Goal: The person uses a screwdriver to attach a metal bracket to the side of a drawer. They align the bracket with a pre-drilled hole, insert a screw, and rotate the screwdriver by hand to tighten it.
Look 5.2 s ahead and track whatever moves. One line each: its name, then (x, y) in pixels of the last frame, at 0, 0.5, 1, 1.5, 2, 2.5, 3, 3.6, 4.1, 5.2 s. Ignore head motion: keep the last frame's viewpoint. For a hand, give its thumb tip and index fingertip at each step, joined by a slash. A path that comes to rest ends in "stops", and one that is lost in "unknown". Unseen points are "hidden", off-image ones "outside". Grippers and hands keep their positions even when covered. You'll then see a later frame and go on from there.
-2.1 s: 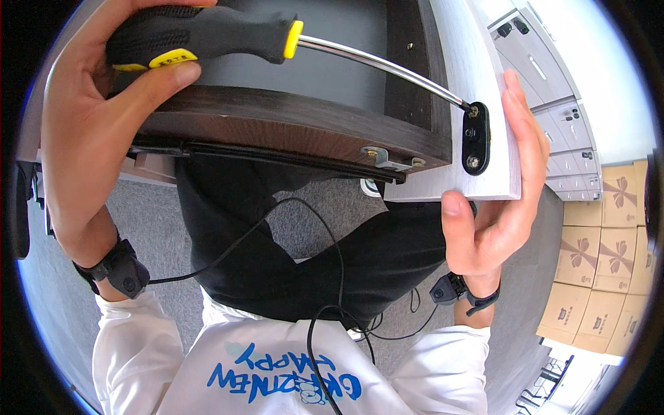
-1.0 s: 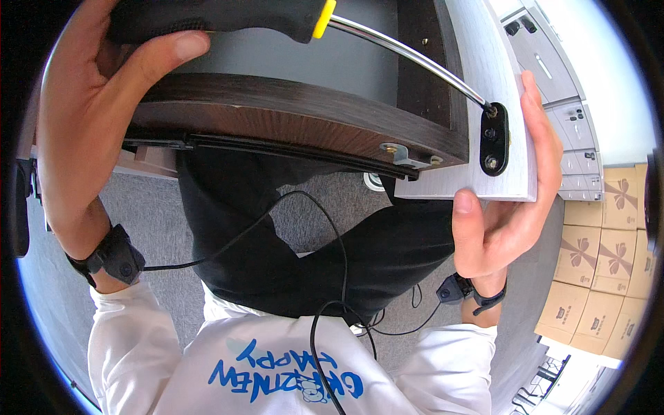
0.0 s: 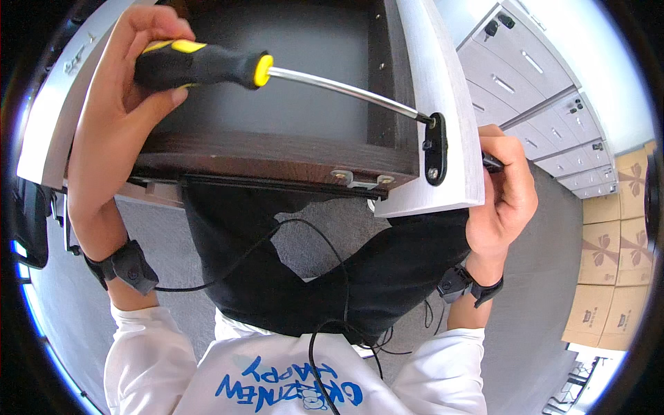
black and yellow screwdriver: (247, 68) (210, 95) (226, 93) (239, 88) (239, 69) (229, 88) (238, 89) (241, 89) hidden (241, 81)
small brass screw: (432, 122) (425, 138) (437, 133) (426, 124) (432, 119) (418, 121) (429, 124) (428, 125) hidden (413, 126)
left hand: (164, 96)/(178, 37) (156, 119)/(155, 56) (174, 127)/(155, 68) (175, 98)/(160, 59) (128, 93)/(142, 45) (162, 119)/(168, 57) (170, 124)/(170, 74) (172, 90)/(183, 74) unknown
right hand: (464, 163)/(471, 140) (450, 179)/(457, 158) (451, 177)/(457, 149) (468, 170)/(461, 143) (468, 159)/(464, 141) (464, 161)/(458, 148) (469, 173)/(462, 136) (464, 177)/(460, 145) (472, 201)/(485, 125) (435, 158)/(469, 101)

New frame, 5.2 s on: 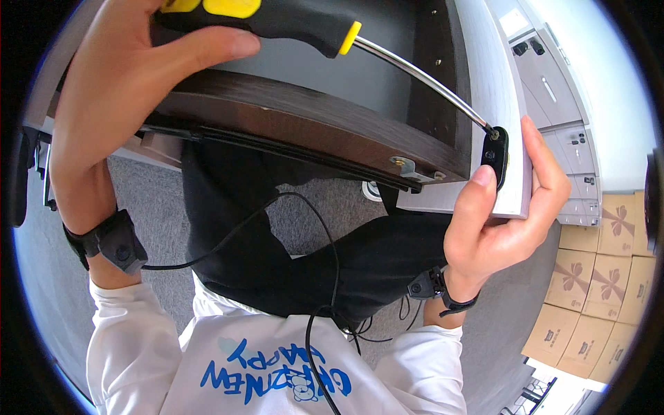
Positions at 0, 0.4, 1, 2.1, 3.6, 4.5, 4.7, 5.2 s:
black and yellow screwdriver: (325, 30) (322, 30) (334, 30) (337, 44) (323, 37) (337, 34) (330, 33) (342, 36)
left hand: (270, 13)/outside (272, 13)/outside (239, 22)/outside (253, 10)/outside (231, 9)/outside (206, 15)/outside (217, 22)/outside (198, 23)/outside

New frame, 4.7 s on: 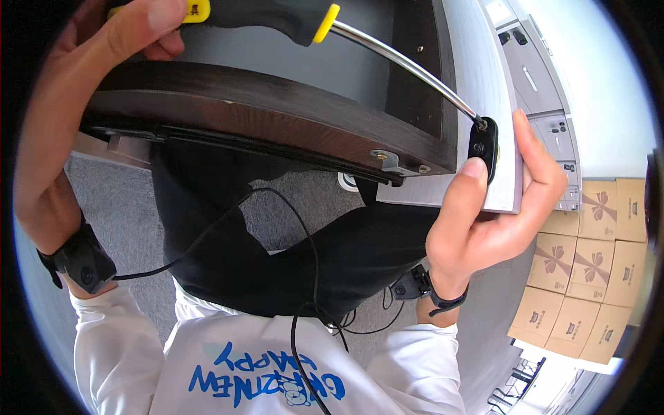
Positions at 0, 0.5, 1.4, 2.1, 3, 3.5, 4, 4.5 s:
black and yellow screwdriver: (301, 18) (315, 20) (319, 11) (320, 7) (310, 10) (312, 9) (310, 7) outside
left hand: (174, 11)/outside (154, 14)/outside (132, 22)/outside (117, 24)/outside (103, 15)/outside (122, 11)/outside outside outside

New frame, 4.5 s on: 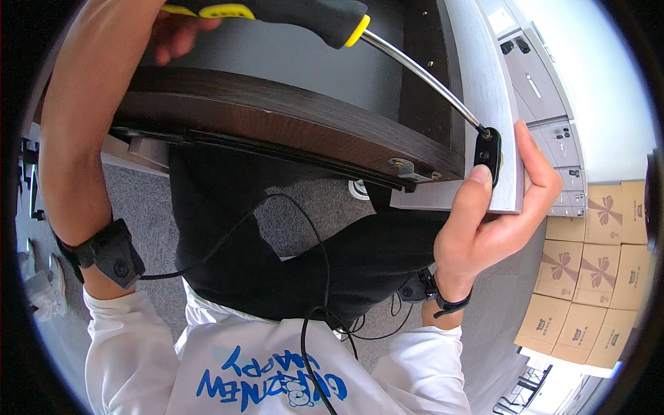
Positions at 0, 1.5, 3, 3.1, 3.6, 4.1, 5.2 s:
black and yellow screwdriver: (335, 20) (310, 52) (287, 51) (292, 44) (287, 43) (281, 42) (303, 43)
small brass screw: (487, 134) (474, 135) (458, 141) (464, 140) (467, 138) (457, 136) (463, 137)
left hand: outside (229, 16)/(246, 21) outside outside outside outside (227, 33)/outside
right hand: (484, 171)/(520, 129) (465, 173)/(519, 138) (457, 178)/(511, 139) stops

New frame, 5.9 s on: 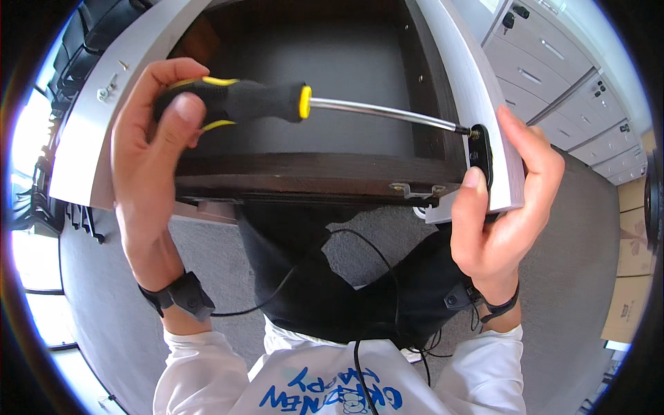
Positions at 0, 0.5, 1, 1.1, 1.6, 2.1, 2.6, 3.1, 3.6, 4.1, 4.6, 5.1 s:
black and yellow screwdriver: (285, 102) (285, 106) (286, 97) (288, 96) (284, 99) (305, 99) (238, 360) (483, 309) (574, 227) (553, 231) (547, 237) (551, 236)
small brass screw: (474, 134) (477, 134) (478, 130) (478, 130) (473, 130) (466, 128) (466, 128) (466, 128) hidden hidden hidden (440, 114)
left hand: (190, 96)/(198, 79) (186, 116)/(189, 68) (167, 114)/(196, 73) (177, 93)/(199, 73) (159, 98)/(176, 68) (163, 155)/(157, 89) outside/(116, 361) (447, 367)/(467, 247) (436, 148)/(448, 124) (438, 135)/(445, 118) (440, 133)/(445, 117) (429, 124)/(424, 117)
right hand: (477, 177)/(506, 116) (480, 174)/(509, 116) (479, 170)/(509, 111) (478, 169)/(508, 112) (477, 168)/(508, 110) (479, 168)/(507, 109) (468, 242)/(534, 150) (457, 313)/(492, 270) (534, 213)/(560, 173) (510, 213)/(537, 177) (511, 221)/(534, 183) (521, 223)/(537, 184)

